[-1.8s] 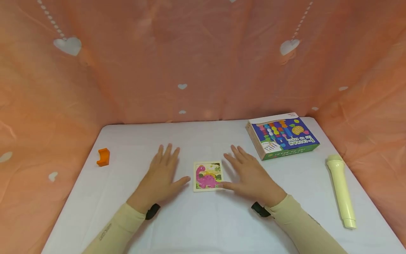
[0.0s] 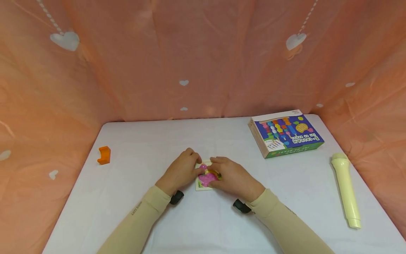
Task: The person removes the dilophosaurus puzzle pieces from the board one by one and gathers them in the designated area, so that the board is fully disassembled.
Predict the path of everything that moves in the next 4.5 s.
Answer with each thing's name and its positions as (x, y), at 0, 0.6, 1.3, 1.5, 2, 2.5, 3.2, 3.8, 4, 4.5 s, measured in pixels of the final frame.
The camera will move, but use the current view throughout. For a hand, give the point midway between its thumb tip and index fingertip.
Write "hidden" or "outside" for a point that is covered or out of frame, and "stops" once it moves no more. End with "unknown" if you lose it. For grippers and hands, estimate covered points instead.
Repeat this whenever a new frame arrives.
pink dinosaur head puzzle piece: (203, 167) (202, 165) (201, 166) (198, 167) (154, 164) (149, 165) stops
left hand: (199, 167) (201, 167) (199, 163) (194, 161) (151, 160) (145, 161) (144, 162) (182, 162) (201, 164) (207, 167)
right hand: (206, 178) (206, 178) (205, 178) (205, 178) (206, 176) (210, 172) stops

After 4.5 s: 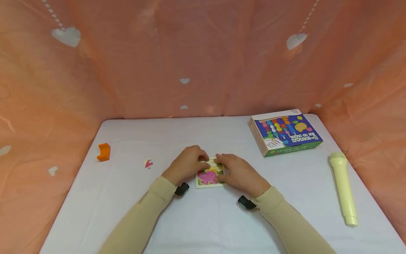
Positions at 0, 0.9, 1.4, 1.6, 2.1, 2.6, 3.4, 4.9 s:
cream sky puzzle piece: (211, 163) (212, 162) (213, 162) (212, 163) (210, 161) (170, 158) (161, 157) (160, 159)
left hand: (207, 165) (207, 164) (208, 162) (208, 162) (204, 159) (166, 155) (157, 156) (216, 163)

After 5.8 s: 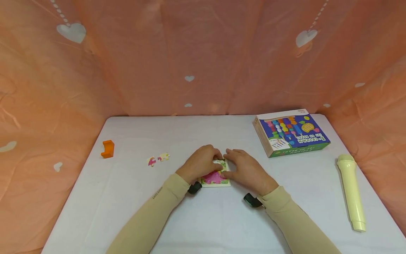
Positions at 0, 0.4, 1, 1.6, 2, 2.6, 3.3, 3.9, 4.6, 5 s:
green foliage corner puzzle piece: (223, 163) (222, 163) (221, 163) (222, 162) (222, 162) (188, 156) (176, 153) stops
left hand: (220, 165) (220, 165) (220, 165) (220, 161) (219, 159) (185, 152) (174, 150) (188, 155) (202, 173) (203, 173)
right hand: (220, 165) (220, 165) (220, 165) (220, 165) (220, 165) (220, 166) (220, 166) (214, 173) stops

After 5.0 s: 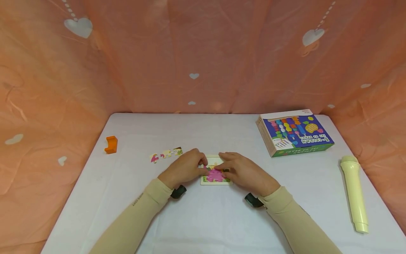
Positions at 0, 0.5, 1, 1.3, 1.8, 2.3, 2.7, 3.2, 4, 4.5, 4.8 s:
pink and green puzzle piece: (209, 170) (209, 169) (209, 169) (208, 169) (209, 169) (207, 168) (208, 168) (194, 168) (156, 172) stops
left hand: (205, 171) (205, 168) (206, 168) (205, 167) (205, 168) (205, 171) (205, 169) (190, 165) (151, 170) (182, 164) (211, 166)

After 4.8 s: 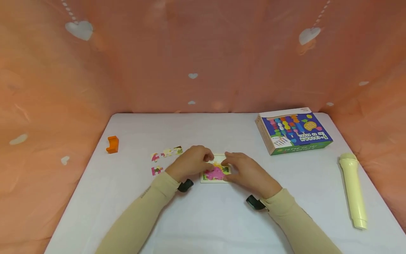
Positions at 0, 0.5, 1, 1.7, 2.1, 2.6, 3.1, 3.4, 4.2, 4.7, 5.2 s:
pink and yellow puzzle piece: (216, 169) (216, 169) (217, 166) (216, 167) (213, 166) (173, 164) (169, 167) stops
left hand: (211, 165) (214, 168) (214, 165) (214, 163) (209, 161) (170, 159) (165, 160) (176, 155) (220, 167) stops

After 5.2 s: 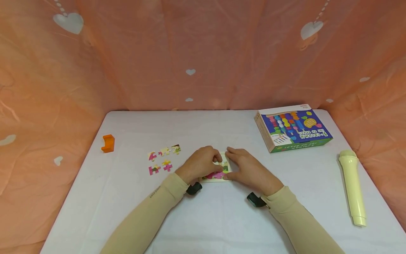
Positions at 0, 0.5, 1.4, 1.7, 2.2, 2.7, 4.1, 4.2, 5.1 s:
yellow and green puzzle piece: (225, 167) (224, 167) (223, 166) (223, 166) (202, 162) (181, 159) hidden hidden hidden
left hand: (219, 167) (220, 165) (220, 162) (220, 162) (197, 159) (176, 156) (195, 167) (199, 170) (205, 174)

